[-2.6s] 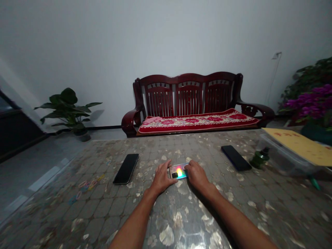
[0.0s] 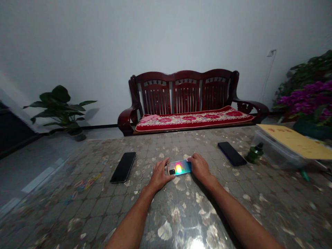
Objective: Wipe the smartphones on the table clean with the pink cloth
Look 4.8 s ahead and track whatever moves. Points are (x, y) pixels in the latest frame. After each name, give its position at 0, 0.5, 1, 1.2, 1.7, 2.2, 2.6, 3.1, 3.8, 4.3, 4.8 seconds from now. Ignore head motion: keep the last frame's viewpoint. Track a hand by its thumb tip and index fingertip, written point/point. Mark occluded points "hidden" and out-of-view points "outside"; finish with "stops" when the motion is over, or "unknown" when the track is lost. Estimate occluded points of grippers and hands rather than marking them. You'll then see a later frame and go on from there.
small pink cloth: (188, 160) (179, 165) (175, 165) (184, 160) (185, 160) (180, 155) (180, 165) (181, 165) (179, 162) (175, 161) (174, 156)
left hand: (172, 177)/(170, 159) (172, 177)/(169, 159) (172, 176)/(170, 160) (172, 177)/(170, 160) (172, 175)/(168, 162) (180, 181)/(175, 169) (182, 180)/(176, 170) (182, 180)/(178, 170) (180, 179)/(179, 170) stops
right hand: (190, 163)/(187, 162) (182, 166)/(179, 166) (177, 169)/(174, 169) (187, 163)/(184, 163) (188, 162)/(184, 162) (182, 156)/(179, 158) (183, 166)/(179, 168) (185, 167)/(180, 169) (181, 164)/(178, 165) (176, 164)/(174, 165) (177, 159)/(173, 159)

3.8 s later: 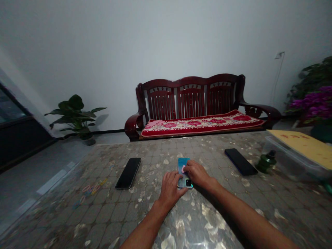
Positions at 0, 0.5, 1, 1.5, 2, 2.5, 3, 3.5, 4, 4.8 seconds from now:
small pink cloth: (184, 169) (180, 167) (179, 162) (179, 165) (182, 166) (184, 175) (199, 161) (200, 160) (200, 162) (196, 168)
left hand: (185, 188)/(184, 178) (183, 187)/(183, 178) (183, 187)/(183, 179) (183, 186)/(182, 179) (182, 186)/(182, 182) (182, 186)/(181, 184) (185, 177)/(188, 175) (176, 174)/(190, 163) (175, 180)/(174, 168) (176, 182)/(175, 169)
right hand: (185, 171)/(183, 172) (181, 171)/(179, 172) (181, 166)/(178, 166) (182, 168)/(178, 168) (184, 169)/(180, 169) (189, 177)/(182, 178) (198, 163)/(196, 161) (199, 162)/(197, 160) (200, 162)/(197, 160) (198, 171)/(195, 171)

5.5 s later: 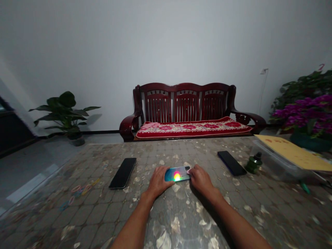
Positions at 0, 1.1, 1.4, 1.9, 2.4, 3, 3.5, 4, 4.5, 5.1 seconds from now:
small pink cloth: (188, 172) (181, 166) (181, 167) (179, 167) (187, 172) (188, 170) (187, 172) (180, 177) (185, 174) (190, 165)
right hand: (191, 175)/(188, 175) (184, 170)/(180, 170) (182, 167)/(180, 168) (181, 171)/(179, 171) (190, 174)/(185, 175) (192, 174)/(187, 174) (192, 175)/(186, 175) (183, 179)/(179, 179) (188, 177)/(183, 178) (194, 168)/(188, 165)

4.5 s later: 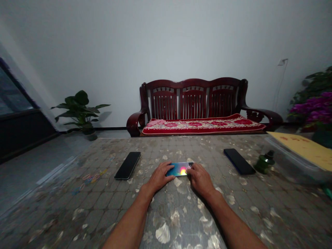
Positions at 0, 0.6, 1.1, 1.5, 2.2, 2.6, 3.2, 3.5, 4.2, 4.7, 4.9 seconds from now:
blue iridescent smartphone: (180, 169) (183, 167) (183, 165) (181, 163) (181, 163) (184, 162) (185, 162) (182, 162) (179, 166) (178, 165) (176, 162)
small pink cloth: (187, 170) (194, 161) (196, 157) (193, 157) (194, 155) (196, 157) (197, 157) (194, 156) (187, 155) (191, 154) (190, 154)
left hand: (173, 178)/(174, 167) (176, 174)/(177, 167) (176, 172)/(177, 169) (174, 168)/(177, 165) (176, 167)/(175, 167) (176, 167)/(176, 166) (179, 170)/(179, 166) (180, 170)/(181, 160) (179, 173)/(181, 160) (182, 169)/(182, 160) (183, 168)/(182, 161)
right hand: (191, 173)/(185, 174) (197, 165)/(192, 162) (197, 159)/(193, 156) (196, 160)/(190, 156) (195, 159)/(190, 155) (196, 154)/(193, 155) (195, 156)/(193, 154) (194, 157)/(191, 153) (193, 162)/(184, 154) (195, 159)/(187, 153) (193, 157)/(187, 153)

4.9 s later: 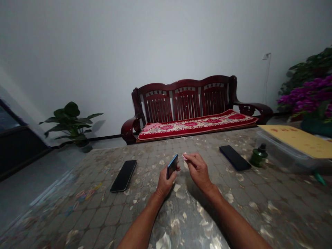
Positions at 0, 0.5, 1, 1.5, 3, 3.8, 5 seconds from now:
blue iridescent smartphone: (172, 167) (168, 169) (172, 171) (165, 169) (163, 171) (163, 171) (161, 167)
small pink cloth: (185, 156) (180, 161) (170, 153) (167, 170) (165, 175) (169, 171) (173, 169)
left hand: (179, 172)/(178, 164) (170, 166)/(173, 159) (163, 163)/(177, 161) (154, 160)/(174, 159) (154, 166)/(165, 158) (156, 167)/(166, 159) (153, 161)/(163, 158)
right hand: (188, 160)/(182, 156) (184, 164)/(178, 161) (174, 157)/(166, 155) (170, 175)/(164, 174) (169, 180)/(162, 175) (172, 177)/(166, 172) (177, 175)/(170, 171)

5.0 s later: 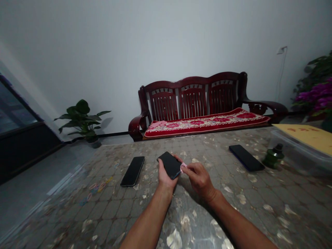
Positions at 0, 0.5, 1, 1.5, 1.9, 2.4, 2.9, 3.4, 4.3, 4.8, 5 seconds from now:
blue iridescent smartphone: (170, 165) (170, 163) (172, 163) (173, 163) (181, 169) (186, 167) (188, 166) (189, 167) (189, 170) stops
small pink cloth: (183, 167) (183, 169) (182, 172) (197, 159) (209, 156) (206, 156) (205, 155) (204, 156) (199, 161) (190, 168) (193, 163)
left hand: (162, 157)/(172, 155) (161, 154)/(172, 152) (164, 155)/(178, 154) (172, 153)/(180, 157) (190, 174)/(183, 159) (196, 174)/(190, 158) (198, 176)/(193, 160) (200, 175)/(194, 161) (185, 189)/(180, 165) (184, 184)/(180, 164) (183, 184)/(179, 164)
right hand: (186, 173)/(180, 169) (188, 175)/(180, 171) (186, 177)/(180, 173) (199, 162)/(195, 158) (209, 156)/(209, 154) (205, 156)/(204, 153) (205, 156)/(204, 153) (204, 156)/(203, 154) (201, 163)/(197, 162) (194, 169)/(189, 170) (194, 166)/(191, 166)

